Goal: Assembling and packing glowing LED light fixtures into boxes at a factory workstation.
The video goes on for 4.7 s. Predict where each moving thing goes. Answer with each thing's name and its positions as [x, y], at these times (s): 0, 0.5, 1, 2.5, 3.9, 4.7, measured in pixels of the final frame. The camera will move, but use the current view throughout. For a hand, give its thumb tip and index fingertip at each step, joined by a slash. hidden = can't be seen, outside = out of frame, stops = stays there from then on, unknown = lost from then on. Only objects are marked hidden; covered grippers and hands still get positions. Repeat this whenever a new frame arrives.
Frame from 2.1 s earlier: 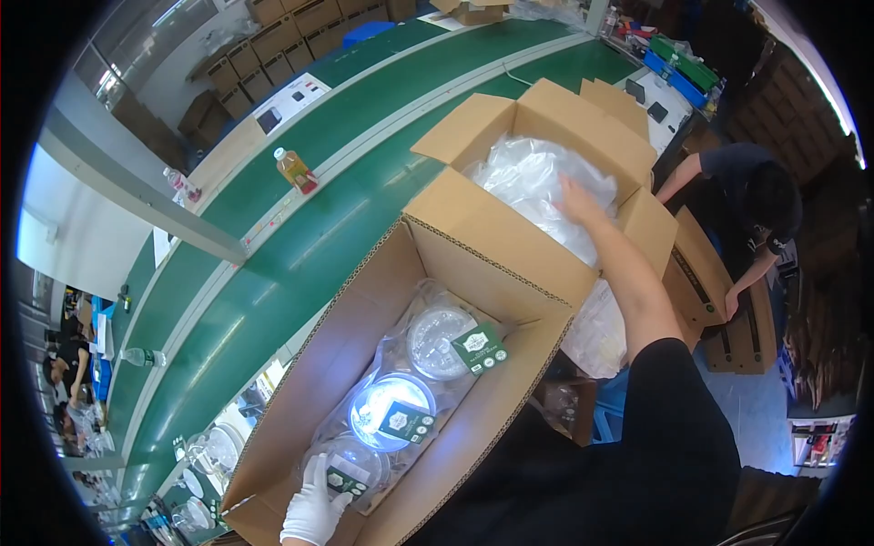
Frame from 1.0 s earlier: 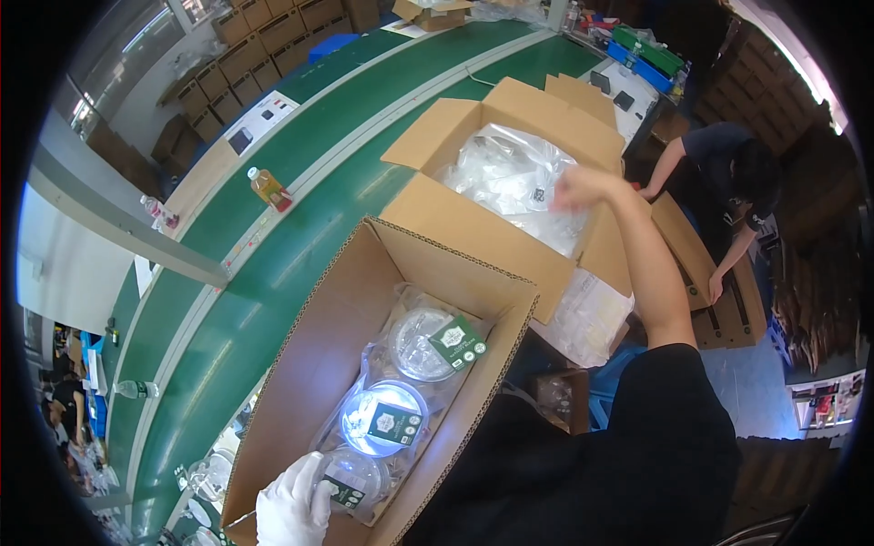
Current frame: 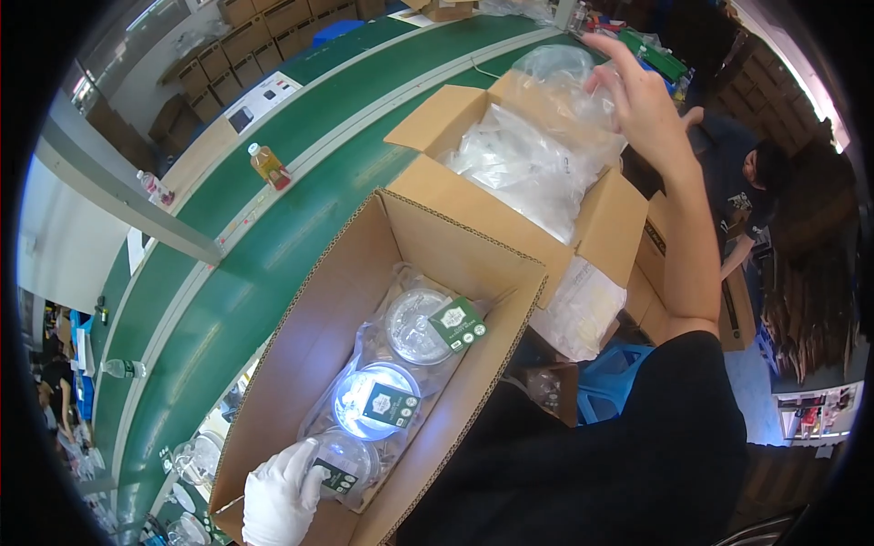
large printed cardboard box: [380, 369] [380, 369] [380, 369] [380, 369] [380, 369] [307, 479]
clear plastic bag: [560, 109] [261, 249] [241, 373] [368, 393] [352, 405] [337, 442]
left hand: [319, 474]/[310, 441] [264, 393]/[183, 305] [220, 459]/[203, 466] [334, 496]/[283, 441] [314, 511]/[271, 462] outside/[250, 542]
right hand: [598, 72]/[586, 62] [192, 346]/[124, 378] [381, 439]/[173, 346] [479, 312]/[392, 304] [456, 330]/[385, 300] [445, 482]/[450, 441]

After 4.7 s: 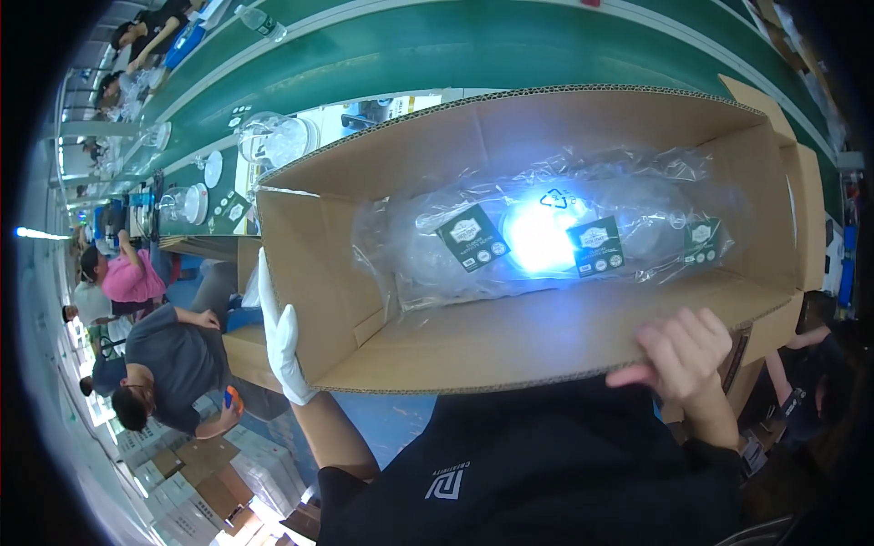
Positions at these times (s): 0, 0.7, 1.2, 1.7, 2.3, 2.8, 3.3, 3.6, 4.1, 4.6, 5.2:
large printed cardboard box: [533, 246] [621, 317] hidden hidden [721, 428] [701, 411] stops
left hand: [280, 305]/[268, 254] [375, 354]/[386, 331] [378, 280]/[393, 265] [435, 214]/[443, 202] [416, 195]/[418, 181] [457, 258]/[455, 245] [446, 256]/[435, 233] [464, 259]/[444, 230] [467, 266]/[445, 236] [467, 265]/[443, 231] [466, 266]/[442, 229]

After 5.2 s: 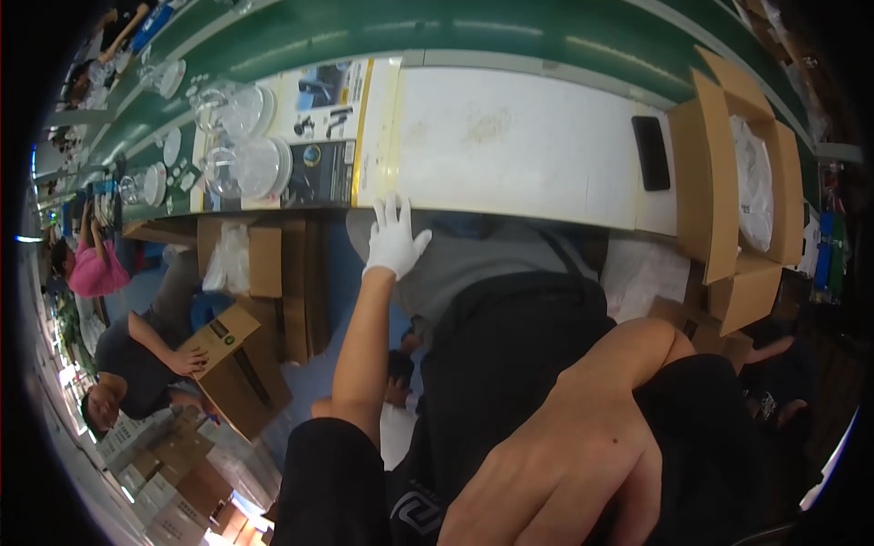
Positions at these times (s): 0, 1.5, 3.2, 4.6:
right hand: outside [518, 523]/[495, 508] [547, 176]/[556, 148] [553, 172]/[559, 146]

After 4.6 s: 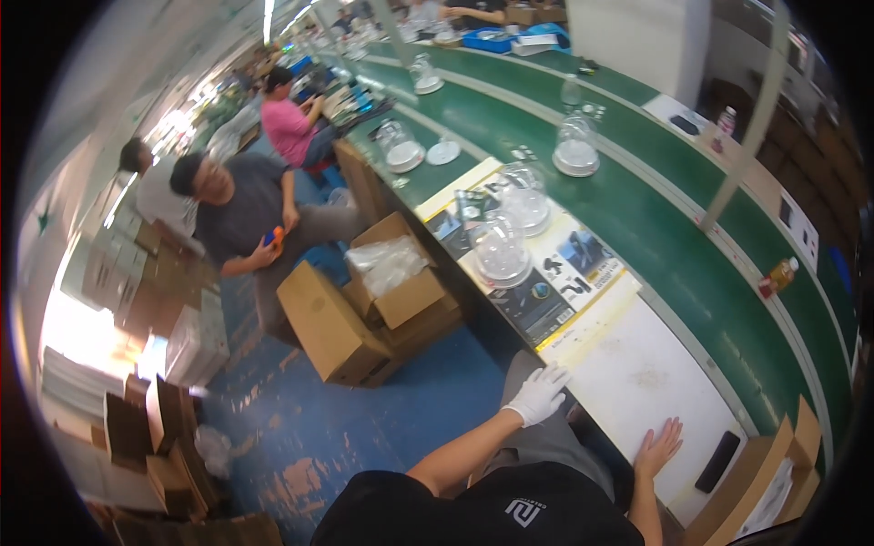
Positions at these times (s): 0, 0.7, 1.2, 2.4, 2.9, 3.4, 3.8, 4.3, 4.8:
clear dome LED lantern with green tag: [575, 147] [575, 147] [664, 170] [711, 397] [621, 383] [680, 389] [660, 390] stops
left hand: [561, 395]/[568, 372] [599, 184]/[601, 174] [606, 139]/[599, 126] [651, 329]/[646, 330] [565, 309]/[589, 310] [640, 324]/[643, 324] [679, 365]/[677, 359] [628, 408]/[639, 369] [653, 436]/[672, 428]
right hand: [653, 433]/[672, 419] [642, 440]/[664, 426] [635, 443]/[657, 431] [681, 434]/[675, 413] [547, 441]/[580, 403] [672, 422]/[658, 405] [664, 415]/[641, 408] [662, 445]/[654, 441] [659, 430]/[649, 426]

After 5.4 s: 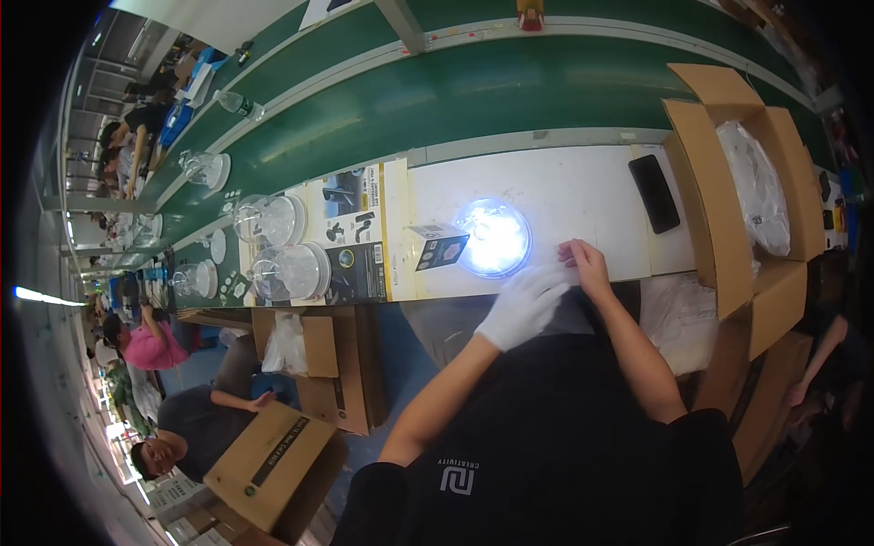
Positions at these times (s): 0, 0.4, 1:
left hand: [544, 300]/[552, 290] [488, 250]/[453, 207] [497, 265]/[448, 220]
right hand: [573, 240]/[560, 248] [510, 279]/[530, 213] [507, 281]/[529, 215]

